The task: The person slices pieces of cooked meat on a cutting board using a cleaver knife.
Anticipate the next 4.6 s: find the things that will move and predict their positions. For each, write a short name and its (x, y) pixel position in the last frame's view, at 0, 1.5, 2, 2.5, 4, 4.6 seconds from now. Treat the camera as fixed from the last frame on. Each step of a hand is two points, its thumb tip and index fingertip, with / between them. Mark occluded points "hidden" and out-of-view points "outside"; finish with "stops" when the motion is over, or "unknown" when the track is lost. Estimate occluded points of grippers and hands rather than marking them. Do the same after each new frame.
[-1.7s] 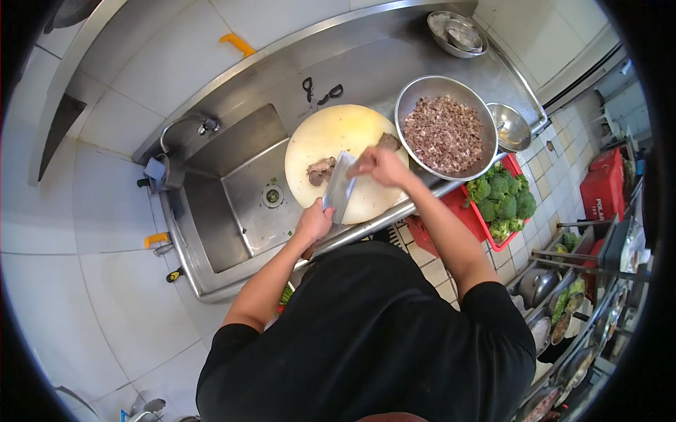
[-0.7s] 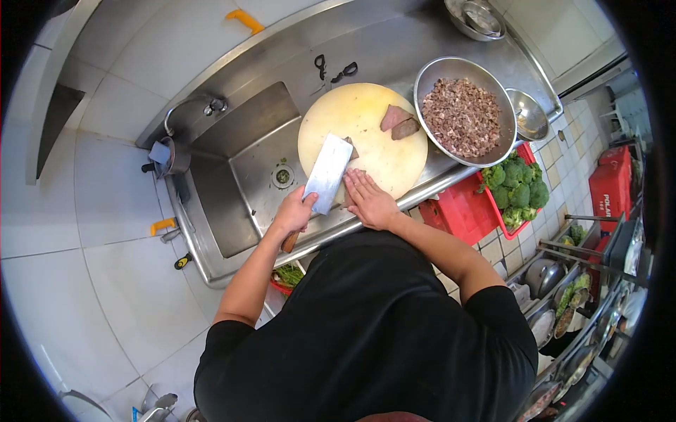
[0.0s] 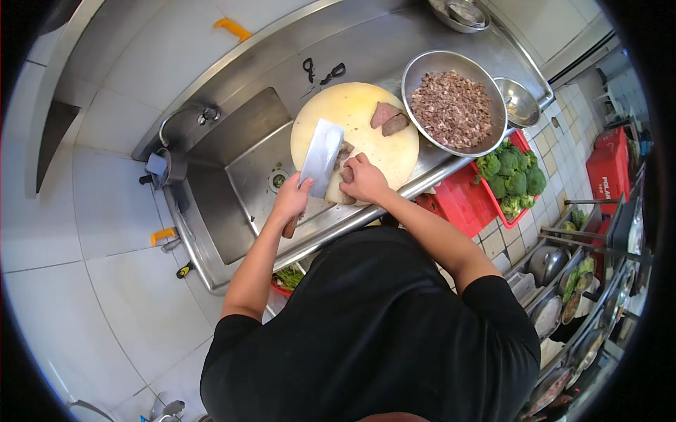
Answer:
cleaver with wooden handle: (320, 161) (330, 172) (337, 162) (342, 153) (347, 166) (348, 165)
chunk of cooked meat: (346, 176) (355, 165) stops
left hand: (311, 179)/(311, 181) (323, 187)/(323, 191) (331, 179)/(328, 179) (335, 173)/(333, 173) (341, 185)/(334, 186) (345, 186)/(340, 187)
right hand: (343, 185)/(349, 166) (353, 180)/(361, 153) (353, 180)/(361, 154) (354, 180)/(362, 154) (357, 188)/(361, 157) (359, 189)/(361, 157)

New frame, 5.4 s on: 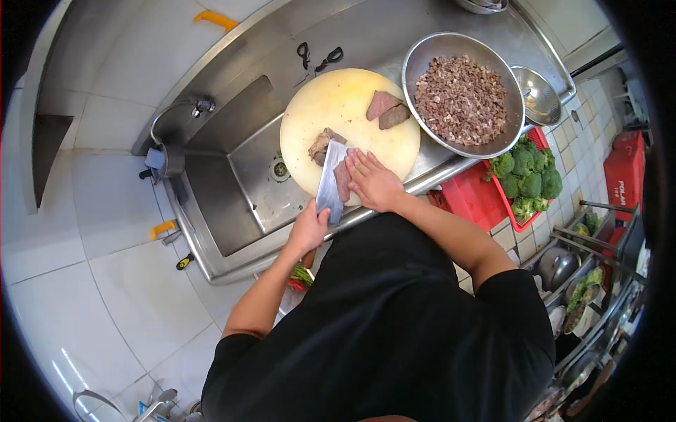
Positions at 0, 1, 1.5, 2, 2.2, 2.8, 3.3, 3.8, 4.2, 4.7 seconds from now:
cleaver with wooden handle: (331, 185) (332, 195) (324, 161) (305, 161) (303, 155) (319, 157) (320, 159) (321, 158) (316, 172) (320, 170)
thin slice of cooked meat: (342, 180) (349, 166) (377, 92) (384, 87) stops
left hand: (327, 205)/(321, 199) (326, 221)/(314, 217) (315, 185)/(311, 186) (298, 181)/(302, 180) (296, 177)/(299, 177) (309, 175)/(312, 176) (311, 177)/(315, 176) (312, 174)/(313, 172) (307, 188)/(308, 187) (309, 185)/(309, 185)
right hand: (352, 186)/(351, 157) (360, 167)/(355, 163) (375, 99)/(365, 86) (333, 166)/(341, 146) (341, 156)/(351, 141) (347, 171)/(352, 146) (344, 181)/(348, 152) stops

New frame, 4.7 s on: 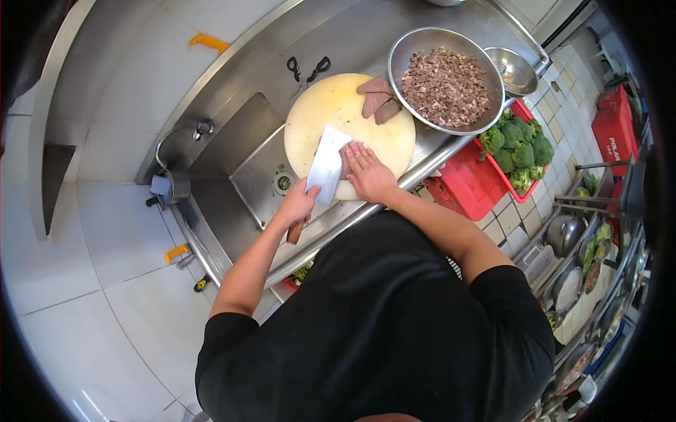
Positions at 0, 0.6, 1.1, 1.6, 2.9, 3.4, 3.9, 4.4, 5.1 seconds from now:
cleaver with wooden handle: (327, 169) (333, 164) (335, 166) (331, 175) (337, 183) (311, 165) (322, 164) (329, 161) (326, 154)
chunk of cooked meat: (346, 161) hidden hidden hidden hidden (343, 165) (348, 166) (355, 176) (353, 176)
thin slice of cooked meat: hidden (346, 160) (349, 162) (346, 167) (370, 159) (377, 103) stops
left hand: (320, 184)/(319, 185) (324, 182)/(323, 183) (327, 187)/(326, 187) (326, 192)/(322, 192) (329, 208)/(320, 203) (305, 185)/(307, 183) (315, 181)/(317, 179) (320, 176)/(324, 175) (319, 172)/(319, 173)

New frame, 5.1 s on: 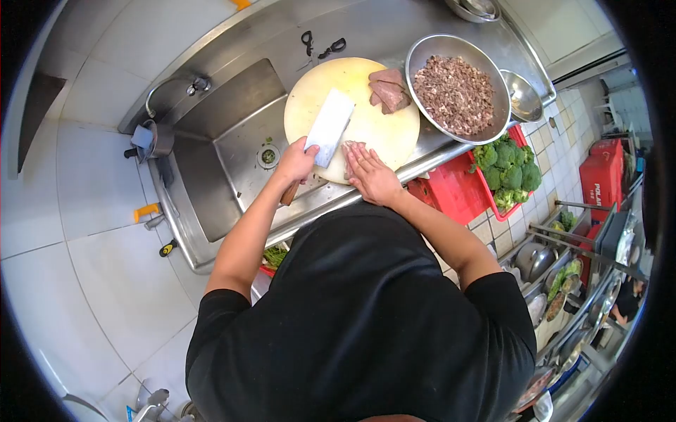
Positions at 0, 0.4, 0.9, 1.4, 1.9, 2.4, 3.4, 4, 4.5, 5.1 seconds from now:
cleaver with wooden handle: (327, 131) (328, 142) (297, 133) (312, 128) (317, 120) (329, 117) (314, 126) (342, 164) (324, 174) (338, 178)
chunk of cooked meat: (350, 159) (351, 159) (343, 153) (345, 140) (342, 141) (341, 140) (378, 128) (372, 144) (368, 142) (362, 152)
left hand: (318, 147)/(316, 149) (316, 155)/(313, 154) (292, 151)/(293, 152) (304, 149)/(304, 149) (308, 138)/(308, 137) (317, 128)/(315, 131) (310, 145)/(311, 150) (333, 179)/(338, 183) (318, 190)/(322, 192) (332, 195)/(337, 197)
right hand: (351, 180)/(351, 153) (356, 177)/(355, 152) (348, 147)/(341, 135) (353, 137)/(349, 128) (349, 146)/(354, 128) (342, 152)/(350, 130) (375, 142)/(377, 129) (372, 165)/(375, 140) (369, 156)/(372, 144) (363, 171)/(364, 144)

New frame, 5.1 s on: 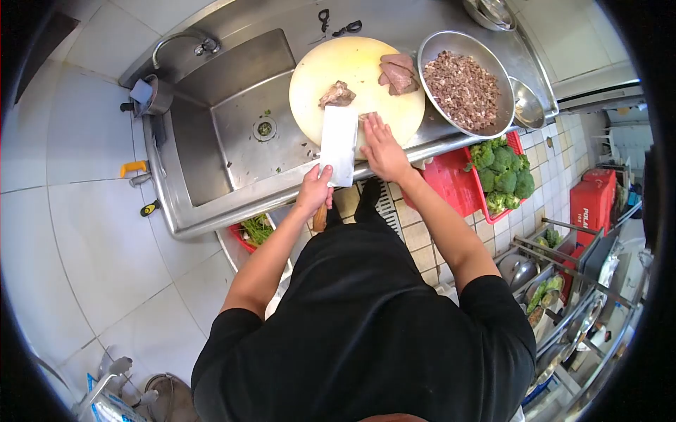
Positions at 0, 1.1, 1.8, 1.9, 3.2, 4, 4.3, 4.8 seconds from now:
cleaver with wooden handle: (338, 150) (340, 145) (342, 144) (342, 142) (344, 147) (346, 150) (352, 135) (354, 133)
left hand: (330, 165)/(334, 169) (335, 159)/(338, 163) (337, 159)/(341, 163) (337, 157)/(340, 161) (341, 160)/(342, 165) (343, 161)/(344, 167) (349, 152)/(350, 157) (354, 148)/(353, 152)

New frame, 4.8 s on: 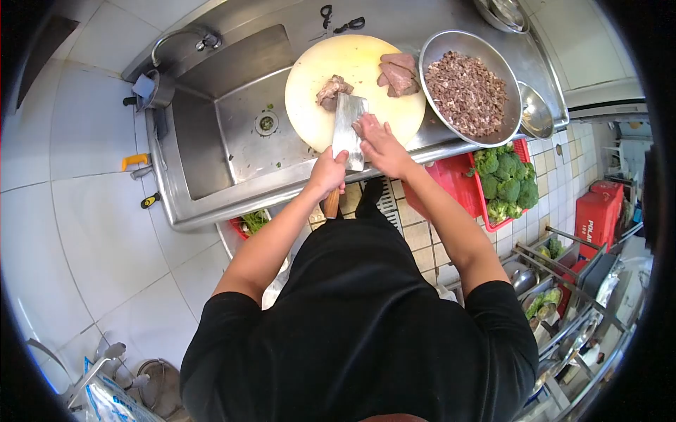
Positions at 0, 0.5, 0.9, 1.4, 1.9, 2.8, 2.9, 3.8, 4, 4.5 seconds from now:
cleaver with wooden handle: (348, 135) (343, 153) (349, 136) (352, 140) (355, 141) (357, 135) (351, 133) (349, 144) (347, 133) (313, 155)
narrow slice of cooked meat: (358, 128) (359, 130) (362, 127) (366, 124) (368, 125) (375, 136) (367, 137) (378, 146) (391, 108) (386, 98)
left hand: (347, 151)/(346, 154) (339, 167)/(342, 168) (350, 154)/(349, 157) (353, 165)/(349, 161) (357, 166)/(352, 163) (353, 159)/(346, 152) (344, 155)/(339, 148) (334, 169)/(324, 162) (333, 155)/(324, 151) (305, 175)/(303, 175)
right hand: (357, 151)/(366, 118) (357, 166)/(369, 127) unknown

